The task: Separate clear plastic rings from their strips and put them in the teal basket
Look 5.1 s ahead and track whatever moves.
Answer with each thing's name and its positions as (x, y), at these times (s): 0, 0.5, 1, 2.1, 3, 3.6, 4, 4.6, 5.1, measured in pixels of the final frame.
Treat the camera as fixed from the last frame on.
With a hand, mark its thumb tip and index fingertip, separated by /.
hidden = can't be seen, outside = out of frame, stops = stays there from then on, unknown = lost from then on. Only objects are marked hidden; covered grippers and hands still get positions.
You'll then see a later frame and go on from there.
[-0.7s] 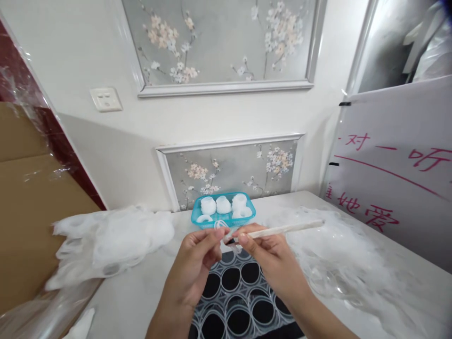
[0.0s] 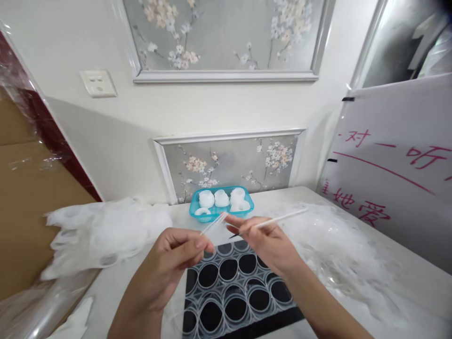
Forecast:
white-handled craft knife: (270, 222) (303, 211) (297, 217) (293, 231) (300, 222) (293, 226) (298, 232) (312, 234) (304, 236)
bunch of clear plastic rings: (213, 226) (237, 228) (238, 227) (239, 239) (249, 238) (255, 250) (256, 257) (255, 254) (249, 242)
left hand: (209, 238)/(209, 259) (234, 260)/(221, 287) (241, 261)/(234, 274) (236, 243)/(245, 232) (234, 253)/(249, 229) (231, 260)/(254, 237) (227, 267)/(256, 244) (224, 241)/(249, 240) (228, 230)/(242, 232)
right hand: (249, 231)/(242, 234) (309, 201)/(273, 203) (297, 209)/(293, 210) (281, 235)/(272, 234) (274, 227)/(258, 227) (270, 230)/(258, 232) (272, 236)/(263, 225) (277, 233)/(270, 228) (278, 223)/(263, 219)

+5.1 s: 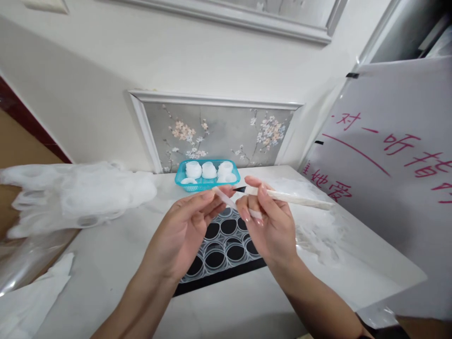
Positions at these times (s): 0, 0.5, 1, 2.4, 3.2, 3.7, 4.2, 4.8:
white-handled craft knife: (284, 197) (265, 192) (258, 193) (256, 191) (281, 193) (282, 198) (295, 202) (296, 196)
bunch of clear plastic rings: (230, 202) (227, 204) (225, 207) (227, 210) (230, 203) (223, 202) (221, 201) (227, 205)
left hand: (210, 190)/(224, 193) (215, 190)/(227, 194) (218, 192)/(229, 196) (220, 192)/(230, 195) (214, 193)/(227, 192) (211, 195)/(211, 192) (209, 196)/(212, 202) (215, 231)/(210, 253)
right hand: (260, 186)/(247, 181) (247, 189)/(241, 201) (242, 190)/(246, 209) (242, 191)/(236, 200) (268, 185)/(257, 191) (258, 188)/(247, 192) (263, 187)/(251, 188) (270, 182)/(251, 178)

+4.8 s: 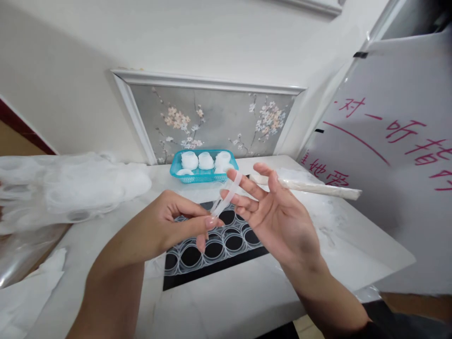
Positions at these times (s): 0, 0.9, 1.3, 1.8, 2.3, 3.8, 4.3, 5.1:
white-handled craft knife: (304, 186) (290, 184) (287, 183) (290, 184) (288, 183) (289, 183) (291, 184) (270, 181)
bunch of clear plastic rings: (226, 197) (222, 202) (219, 204) (221, 204) (219, 206) (222, 208) (223, 210) (221, 213)
left hand: (213, 225)/(208, 248) (209, 228)/(218, 245) (209, 230)/(213, 252) (212, 233)/(203, 258) (207, 234)/(201, 258) (207, 233)/(208, 266) (208, 234)/(207, 266) (232, 223)/(224, 206)
right hand: (274, 171)/(253, 167) (263, 171)/(246, 167) (261, 171)/(243, 167) (263, 171)/(244, 167) (261, 171)/(241, 167) (262, 170)/(245, 167) (265, 172)/(242, 168) (236, 181)/(219, 186)

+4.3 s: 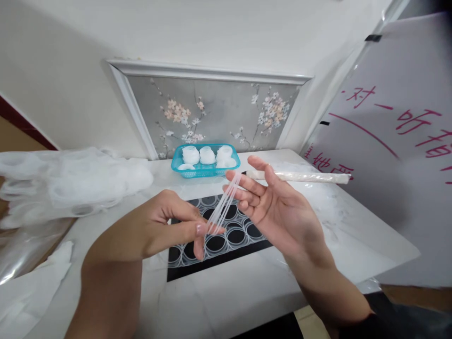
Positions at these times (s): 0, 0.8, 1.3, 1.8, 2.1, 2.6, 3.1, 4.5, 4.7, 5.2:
white-handled craft knife: (297, 176) (273, 173) (255, 220) (258, 230) (256, 234) (263, 223) (275, 261) (242, 176) (226, 185) (193, 210)
bunch of clear plastic rings: (225, 203) (222, 206) (176, 160) (187, 167) stops
clear plastic sheet of die-cut rings: (219, 230) (219, 230) (219, 230) (219, 230) (219, 230) (219, 230) (213, 228) (215, 220) (218, 223) (218, 223)
left hand: (210, 228)/(209, 259) (234, 217)/(225, 200) (186, 164)/(176, 160) (190, 170)/(183, 163) (190, 170)/(184, 164) (185, 171)/(183, 173) (153, 281)/(149, 277) (167, 194)/(168, 180) (176, 221)/(174, 200) (180, 239)/(172, 211)
right hand: (269, 164)/(245, 160) (238, 174)/(220, 180) (234, 206)/(226, 207) (238, 211)/(227, 210) (237, 216)/(226, 213) (254, 217)/(242, 212) (262, 242)/(252, 240) (241, 170)/(237, 168) (216, 182)/(211, 181) (176, 224)/(177, 228)

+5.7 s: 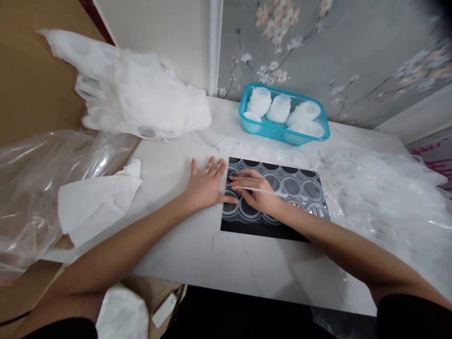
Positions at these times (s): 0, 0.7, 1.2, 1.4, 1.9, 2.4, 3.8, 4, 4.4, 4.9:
white-handled craft knife: (260, 190) (281, 182) (324, 165) (300, 187) (303, 189) (351, 158) (355, 198) (354, 199) outside (335, 191)
stack of translucent plastic discs: hidden (250, 180) (295, 159) (270, 180) (272, 182) (321, 152) (316, 186) (316, 186) outside hidden
left hand: (237, 196)/(228, 161) (254, 202)/(249, 162) (252, 204)/(245, 162) (268, 200)/(260, 161) (274, 206)/(265, 165) (275, 204)/(264, 165) (318, 209)/(309, 173) (317, 208)/(309, 172) (316, 211)/(309, 168) (253, 193)/(251, 158)
right hand: (235, 189)/(228, 189) (255, 186)/(249, 185) (294, 158)/(285, 158) (279, 187)/(271, 189) (278, 187)/(270, 189) (324, 158)/(311, 156) (325, 193)/(312, 192) (320, 196)/(309, 194) outside/(435, 148) (314, 190)/(304, 191)

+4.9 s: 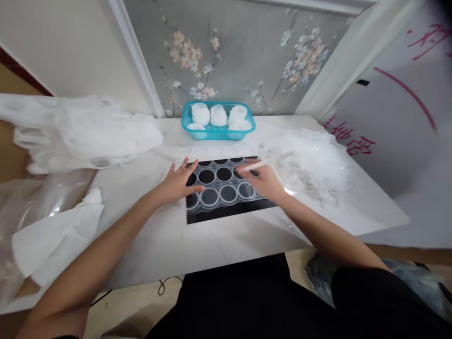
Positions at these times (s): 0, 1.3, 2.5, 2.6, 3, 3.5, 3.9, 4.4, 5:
white-handled craft knife: (254, 166) (229, 153) (260, 178) (256, 190) (253, 192) (273, 189) (268, 189) (259, 206) (260, 187)
stack of translucent plastic discs: hidden (199, 152) (225, 173) (224, 192) (225, 191) (244, 180) (244, 186) stops
left hand: (205, 187)/(199, 161) (189, 228)/(185, 230) (218, 237)/(210, 213) (224, 233)/(216, 214) (235, 229)/(227, 211) (243, 229)/(233, 212) (254, 223)/(245, 207) (257, 223)/(243, 205) (249, 215)/(242, 204)
right hand: (241, 170)/(238, 173) (207, 157)/(202, 158) (234, 173)/(229, 173) (232, 193)/(228, 193) (232, 201)/(227, 201) (250, 183)/(246, 183) (250, 194)/(245, 197) (247, 193)/(242, 197) (250, 191)/(245, 192)

